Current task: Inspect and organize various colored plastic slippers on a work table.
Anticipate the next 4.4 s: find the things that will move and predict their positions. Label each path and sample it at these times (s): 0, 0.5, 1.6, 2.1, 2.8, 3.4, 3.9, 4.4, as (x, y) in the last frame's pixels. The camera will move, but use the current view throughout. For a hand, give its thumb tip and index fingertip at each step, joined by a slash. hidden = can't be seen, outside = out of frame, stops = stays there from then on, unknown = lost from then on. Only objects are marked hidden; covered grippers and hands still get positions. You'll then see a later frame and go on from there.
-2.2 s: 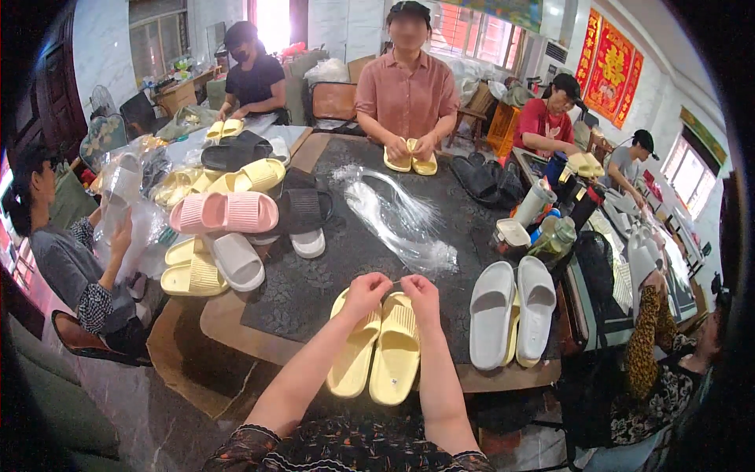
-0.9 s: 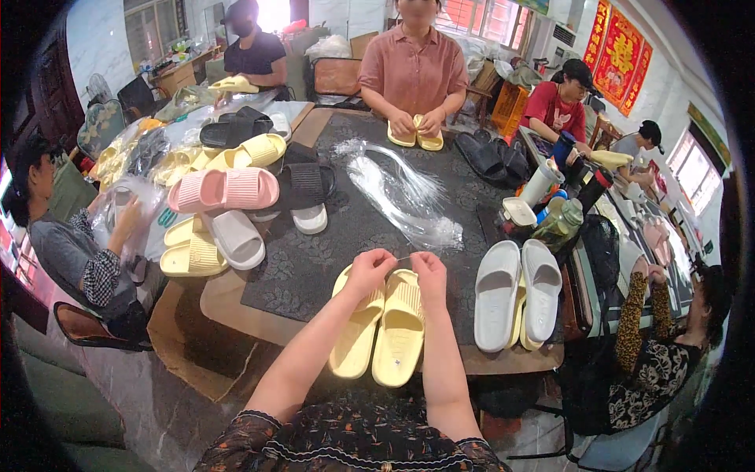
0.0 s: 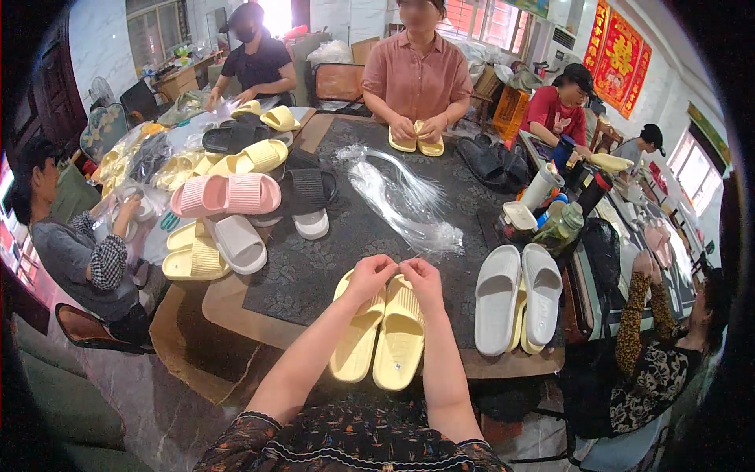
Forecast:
left hand: (396, 267)/(393, 270) (394, 265)/(392, 269) (395, 266)/(394, 268) (394, 265)/(393, 267) (393, 264)/(392, 266) (388, 259)/(389, 261) (381, 252)/(384, 255) (360, 237)/(351, 225)
right hand: (405, 264)/(403, 266) (411, 261)/(410, 262) (405, 264)/(404, 264) (412, 261)/(410, 263) (413, 261)/(411, 262) (417, 258)/(419, 255) (389, 320)/(397, 318) (375, 319)/(394, 323)

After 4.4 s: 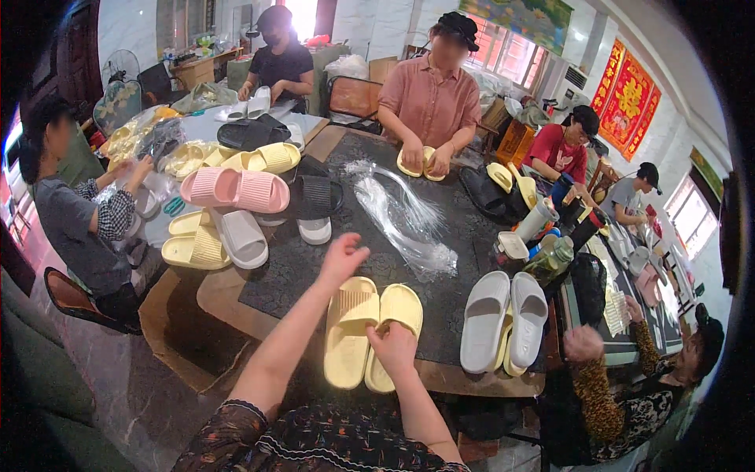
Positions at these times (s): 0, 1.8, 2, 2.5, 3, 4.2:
yellow slipper: (350, 333) (517, 318) (522, 309) (521, 321) stops
yellow slipper: (394, 335) (546, 307) (550, 320) stops
pink slipper: (214, 188) (335, 313) (336, 312) (333, 311) (327, 319) (359, 327)
pink slipper: (256, 192) (375, 324) (378, 326) (384, 323) (406, 332) (405, 330)
left hand: (362, 248)/(353, 236) (349, 314)/(344, 310) (348, 313)/(347, 290) (347, 313)/(328, 286) (330, 303)/(340, 279) (381, 336)/(384, 333)
right hand: (368, 327)/(385, 334) (536, 315)/(544, 317) (527, 315)/(550, 310) (363, 326)/(390, 301) (435, 321)/(439, 304) (387, 335)/(380, 338)

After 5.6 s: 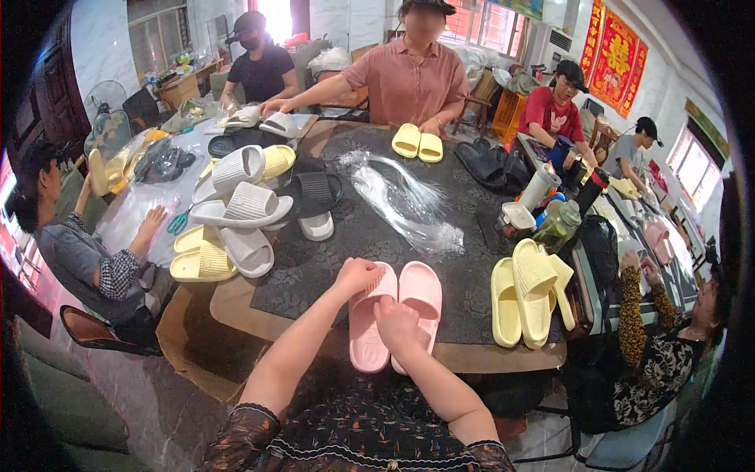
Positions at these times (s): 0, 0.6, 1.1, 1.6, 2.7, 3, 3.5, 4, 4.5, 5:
thin clear plastic tie: hidden hidden hidden hidden hidden hidden hidden (359, 259) (377, 253) hidden
left hand: (384, 270)/(375, 270) (374, 263)/(372, 264) (378, 267)/(358, 270) (360, 271)/(360, 271) (354, 271)/(365, 272) (355, 276)/(364, 276) (350, 258)/(349, 256) (351, 243)/(352, 247) (369, 239)/(373, 242) (419, 267)/(414, 264)
right hand: (376, 304)/(385, 307) (377, 305)/(385, 307) (378, 301)/(385, 304) (379, 304)/(385, 304) (377, 304)/(385, 306) (378, 304)/(386, 306) (405, 320)/(410, 317) (469, 311)/(468, 313) (444, 309)/(440, 317) (408, 300)/(409, 302)

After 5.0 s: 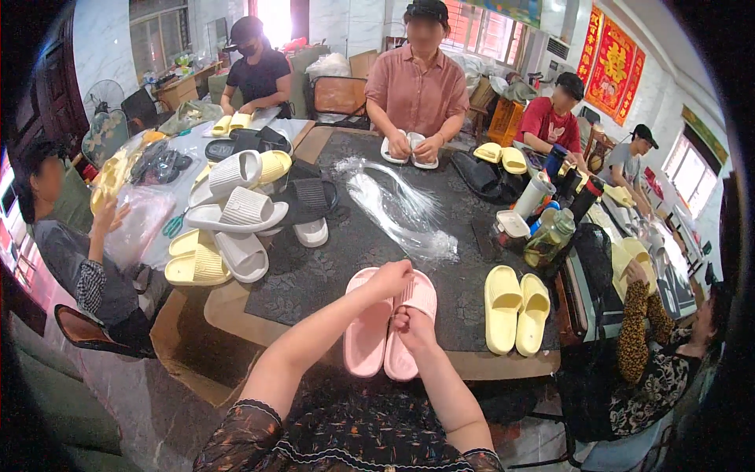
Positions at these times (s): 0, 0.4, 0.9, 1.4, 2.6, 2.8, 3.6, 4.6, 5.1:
pink slipper: (410, 324) (407, 333) (406, 332) (400, 336) stops
left hand: (413, 275)/(408, 271) (412, 292)/(405, 290) (404, 285)/(400, 286) (387, 264)/(389, 264) (388, 264)/(391, 263) (389, 265)/(392, 264) (392, 269)/(394, 270) stops
right hand: (401, 308)/(403, 309) (400, 319)/(401, 314) (401, 323)/(399, 319) (398, 298)/(403, 288) (399, 276)/(400, 273) stops

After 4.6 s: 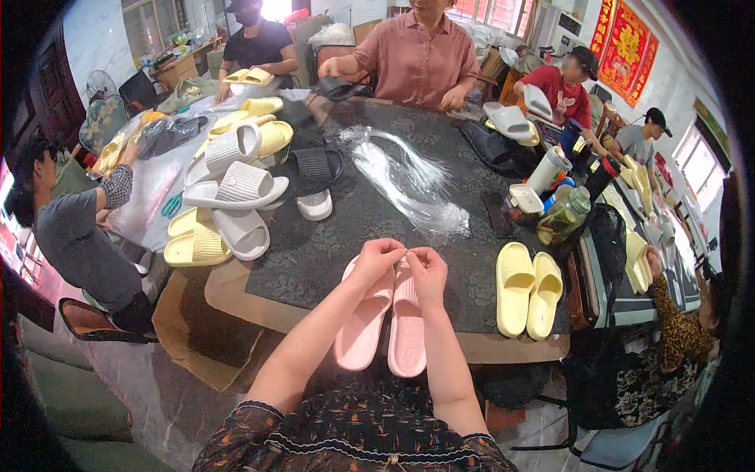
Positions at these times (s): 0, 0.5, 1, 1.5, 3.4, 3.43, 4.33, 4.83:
pink slipper: (362, 315) (362, 315) (362, 315) (362, 315) (362, 315) (362, 315) (362, 315) (428, 325)
pink slipper: (407, 319) (407, 319) (407, 319) (407, 319) (407, 319) (407, 319) (414, 315) (472, 307)
left hand: (404, 250)/(404, 252) (402, 248)/(404, 249) (403, 248)/(404, 248) (402, 247)/(403, 246) (402, 247)/(403, 247) (401, 247)/(403, 246) (397, 248)/(399, 248) (289, 224)/(272, 208)
right hand: (410, 255)/(410, 253) (409, 253)/(410, 253) (411, 253)/(411, 252) (410, 253)/(410, 251) (411, 253)/(411, 252) (410, 252)/(411, 251) (387, 312)/(403, 307) (457, 316)/(463, 312)

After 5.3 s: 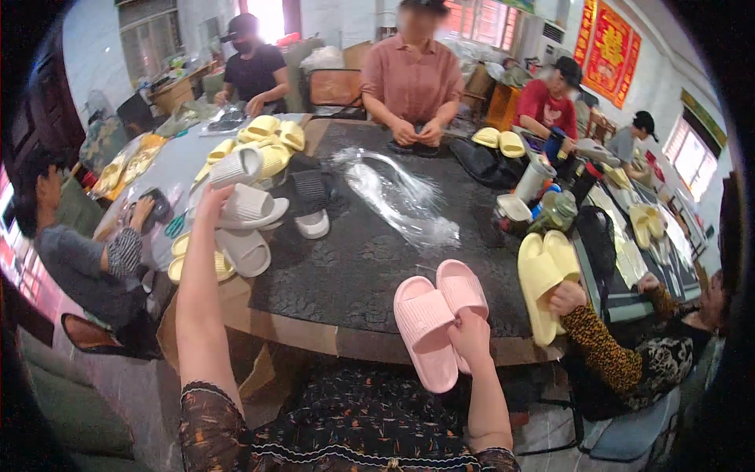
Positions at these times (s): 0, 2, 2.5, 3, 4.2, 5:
pink slipper: (426, 333) (515, 298) stops
pink slipper: (465, 312) (543, 305) stops
light grey slipper: (228, 175) (352, 313) (351, 316) (354, 322) stops
light grey slipper: (245, 209) (402, 325) stops
left hand: (229, 185)/(217, 184) (375, 298)/(379, 282) (374, 259)/(364, 260) (387, 262)/(387, 258) stops
right hand: (454, 325)/(458, 320) (405, 262)/(408, 257) (387, 273)/(389, 272) (399, 254)/(398, 253) stops

